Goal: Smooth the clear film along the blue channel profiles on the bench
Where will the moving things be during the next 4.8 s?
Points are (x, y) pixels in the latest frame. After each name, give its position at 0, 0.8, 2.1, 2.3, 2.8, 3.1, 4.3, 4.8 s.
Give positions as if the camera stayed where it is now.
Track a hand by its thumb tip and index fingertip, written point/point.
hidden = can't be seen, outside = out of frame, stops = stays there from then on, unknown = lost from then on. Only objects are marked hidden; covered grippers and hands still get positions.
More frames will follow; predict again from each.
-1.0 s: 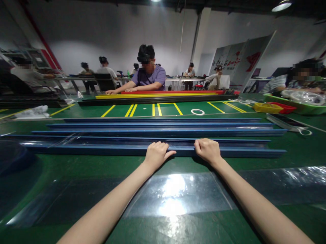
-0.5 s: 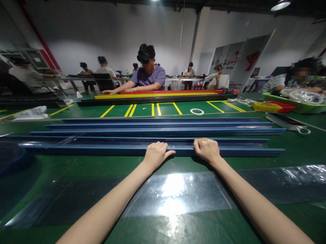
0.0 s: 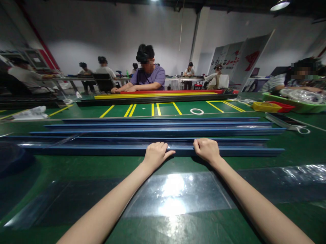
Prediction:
blue channel profile lined with clear film: (148, 148) (147, 147) (158, 147) (158, 148) (160, 148) (160, 148) (173, 149) (174, 149)
left hand: (175, 152)/(165, 151) (174, 152)/(170, 145) (175, 152)/(165, 151) stops
right hand: (195, 141)/(197, 147) (198, 140)/(200, 146) (211, 141)/(215, 148) (210, 142)/(214, 148) (198, 140)/(201, 145) (188, 141)/(192, 147) (207, 142)/(210, 148) (207, 141)/(210, 148)

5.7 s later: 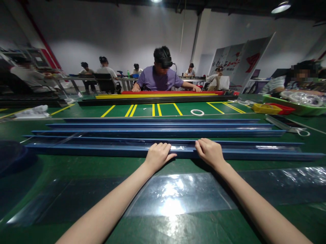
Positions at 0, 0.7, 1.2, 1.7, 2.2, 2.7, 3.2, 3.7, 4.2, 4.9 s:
blue channel profile lined with clear film: (175, 150) (176, 149) (182, 149) stops
right hand: (196, 142)/(199, 149) (189, 141)/(192, 148) (207, 139)/(209, 147) (209, 140)/(211, 147) (208, 140)/(210, 147) (208, 140)/(210, 148) (206, 140)/(209, 148) stops

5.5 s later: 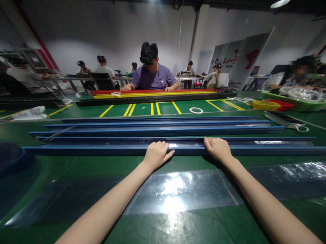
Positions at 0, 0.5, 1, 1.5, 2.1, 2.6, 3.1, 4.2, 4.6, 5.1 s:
blue channel profile lined with clear film: (180, 147) (181, 147) (180, 147) (180, 146) (184, 147) (194, 146) stops
left hand: (174, 151)/(166, 150) (173, 151)/(166, 151) (173, 149)/(168, 148) (165, 144)/(164, 147) (167, 146)/(165, 147) (173, 150)/(168, 147) stops
right hand: (204, 139)/(207, 148) (205, 139)/(208, 147) (187, 138)/(191, 146) (176, 138)/(180, 145) (184, 138)/(188, 145) (204, 137)/(207, 145) stops

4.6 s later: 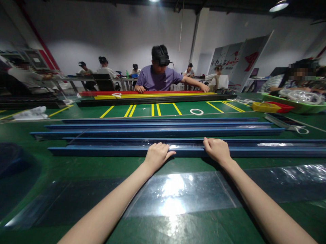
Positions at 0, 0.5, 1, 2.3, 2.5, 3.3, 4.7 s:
left hand: (175, 152)/(166, 153) (175, 153)/(166, 153) (175, 153)/(167, 151) (175, 153)/(168, 150) (175, 152)/(168, 150) (174, 151)/(168, 150) (163, 157)/(155, 152)
right hand: (204, 140)/(206, 148) (204, 139)/(207, 148) (204, 139)/(206, 148) (201, 139)/(205, 148) (195, 136)/(200, 145) (177, 133)/(183, 142) (184, 137)/(187, 144)

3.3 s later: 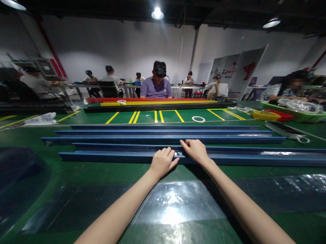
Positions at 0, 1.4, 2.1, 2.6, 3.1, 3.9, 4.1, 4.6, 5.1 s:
left hand: (178, 158)/(173, 157) (167, 164)/(160, 159) (171, 165)/(162, 161) stops
right hand: (181, 141)/(186, 150) (188, 144)/(190, 151) (186, 147)/(191, 150) (186, 152)/(186, 151) stops

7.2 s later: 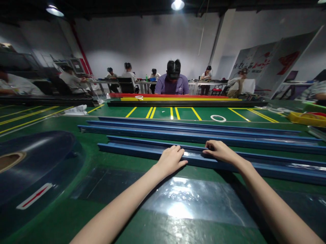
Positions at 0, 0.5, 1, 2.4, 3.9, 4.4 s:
blue channel profile lined with clear film: (214, 158) (209, 156) (207, 156) (205, 160) (200, 163) (200, 164)
left hand: (187, 163)/(182, 157) (167, 159)/(161, 154) (164, 159)/(155, 154) (165, 164)/(157, 158) (150, 165)/(140, 162) (150, 166)/(140, 161)
right hand: (203, 150)/(207, 151) (183, 148)/(185, 147) (179, 148)/(181, 147) (179, 149)/(184, 151) (165, 155)/(169, 154) (165, 154)/(169, 154)

